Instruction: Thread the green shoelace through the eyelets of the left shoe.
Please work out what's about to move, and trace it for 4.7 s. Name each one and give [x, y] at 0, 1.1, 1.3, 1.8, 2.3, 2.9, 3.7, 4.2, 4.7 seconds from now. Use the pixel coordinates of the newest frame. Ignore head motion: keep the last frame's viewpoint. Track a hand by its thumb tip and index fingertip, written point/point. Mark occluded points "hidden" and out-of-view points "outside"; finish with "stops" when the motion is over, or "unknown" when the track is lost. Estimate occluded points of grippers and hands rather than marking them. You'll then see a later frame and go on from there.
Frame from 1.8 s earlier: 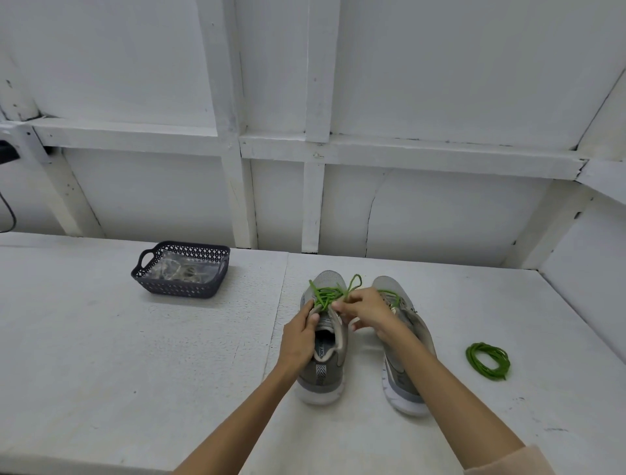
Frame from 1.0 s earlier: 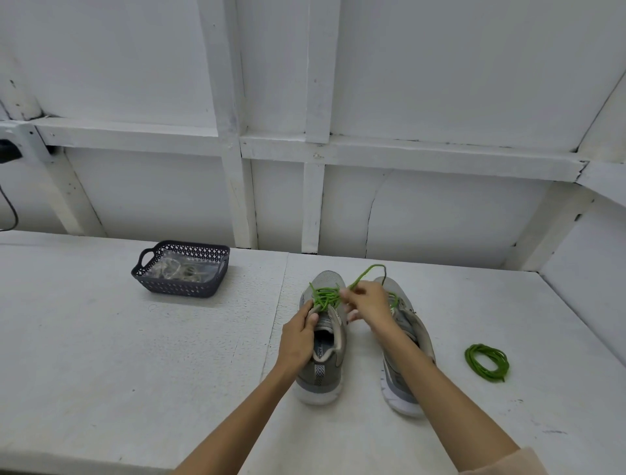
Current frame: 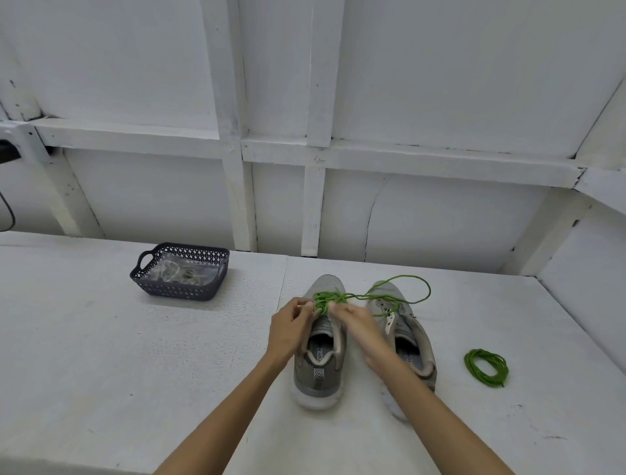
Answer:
left hand: [311, 304]/[316, 306] [317, 295]/[310, 306] [306, 295]/[306, 303] [318, 292]/[309, 302] [317, 307]/[313, 313] [302, 295]/[301, 306] [310, 294]/[289, 284] [319, 303]/[298, 292] [299, 293]/[276, 283]
right hand: [329, 305]/[324, 309] [323, 329]/[336, 303] [324, 329]/[335, 306] [325, 328]/[333, 305] [323, 328]/[324, 311] [326, 328]/[331, 308] [324, 328]/[326, 311] [324, 328]/[327, 310] [324, 328]/[335, 306]

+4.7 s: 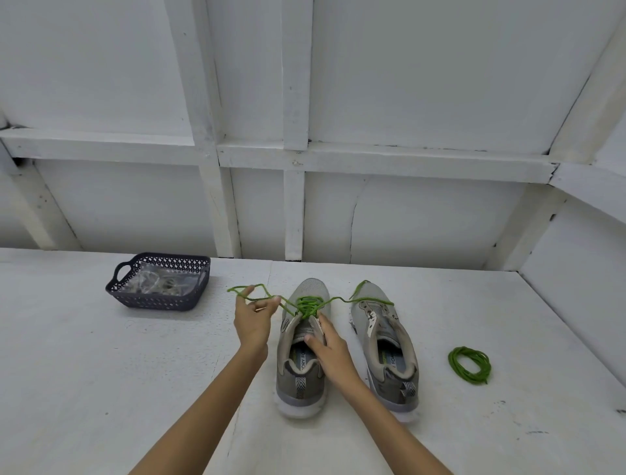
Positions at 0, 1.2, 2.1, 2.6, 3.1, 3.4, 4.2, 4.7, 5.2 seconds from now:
left hand: [280, 299]/[257, 290] [298, 313]/[287, 314] [299, 318]/[296, 319] [297, 317]/[303, 314] [297, 317]/[296, 309] [297, 316]/[297, 309] [297, 315]/[304, 311] stops
right hand: [306, 334]/[318, 310] [314, 312]/[313, 316] [315, 311]/[320, 316] [319, 309]/[319, 314] [319, 303]/[322, 308] [324, 298]/[325, 304] [323, 286]/[329, 298] [313, 309]/[322, 316] [329, 288]/[330, 296]

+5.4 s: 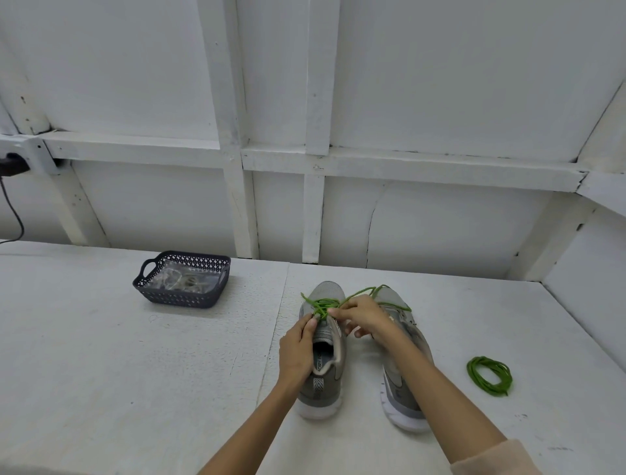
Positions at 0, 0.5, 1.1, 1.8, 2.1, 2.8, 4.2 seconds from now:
left hand: [314, 316]/[323, 314] [315, 316]/[324, 314] [314, 316]/[323, 314] [313, 306]/[310, 310] [315, 304]/[310, 307] [311, 297]/[307, 302] [298, 287]/[293, 294]
right hand: [329, 309]/[338, 318] [348, 290]/[351, 300] [333, 304]/[342, 313] [322, 334]/[334, 315] stops

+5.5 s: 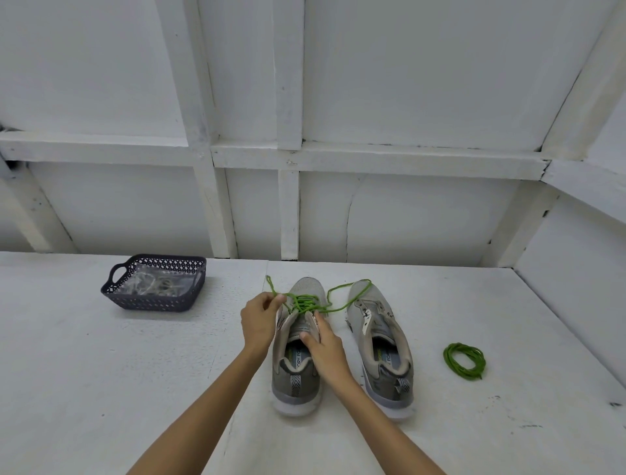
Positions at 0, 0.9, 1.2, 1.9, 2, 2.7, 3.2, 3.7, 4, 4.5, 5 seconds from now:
left hand: [282, 295]/[282, 308] [295, 303]/[289, 319] [272, 290]/[277, 300] [299, 314]/[304, 308] [298, 318]/[294, 306] [295, 316]/[291, 305] stops
right hand: [302, 331]/[315, 309] [302, 331]/[315, 309] [303, 331]/[315, 310] [323, 311]/[307, 301] [322, 309]/[307, 302] [312, 303]/[318, 308] [313, 306]/[319, 311] [316, 310]/[318, 313] [309, 306]/[316, 312] [323, 293]/[326, 300] [311, 291]/[319, 302]

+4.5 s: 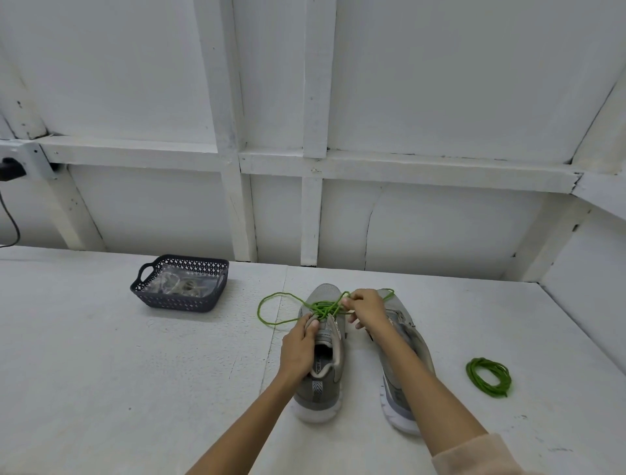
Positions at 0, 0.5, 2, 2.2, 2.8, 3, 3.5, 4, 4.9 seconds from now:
right hand: [344, 300]/[346, 307] [332, 298]/[339, 309] [329, 303]/[337, 315] [351, 289]/[351, 300] [332, 307]/[340, 316] [347, 294]/[347, 306] [327, 308]/[332, 315] [356, 302]/[352, 306] [324, 331]/[334, 314]

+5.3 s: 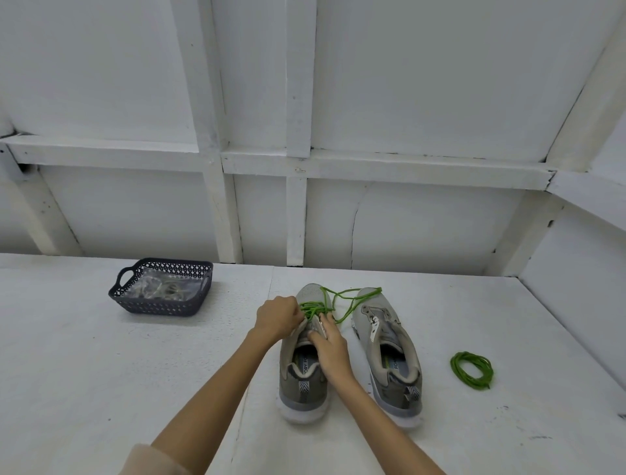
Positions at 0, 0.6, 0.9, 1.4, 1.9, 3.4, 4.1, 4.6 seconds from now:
left hand: [296, 306]/[291, 313] [297, 301]/[291, 307] [301, 307]/[295, 312] [298, 298]/[293, 306] [303, 297]/[290, 308] [296, 300]/[294, 314] [294, 303]/[289, 322] [280, 289]/[281, 297]

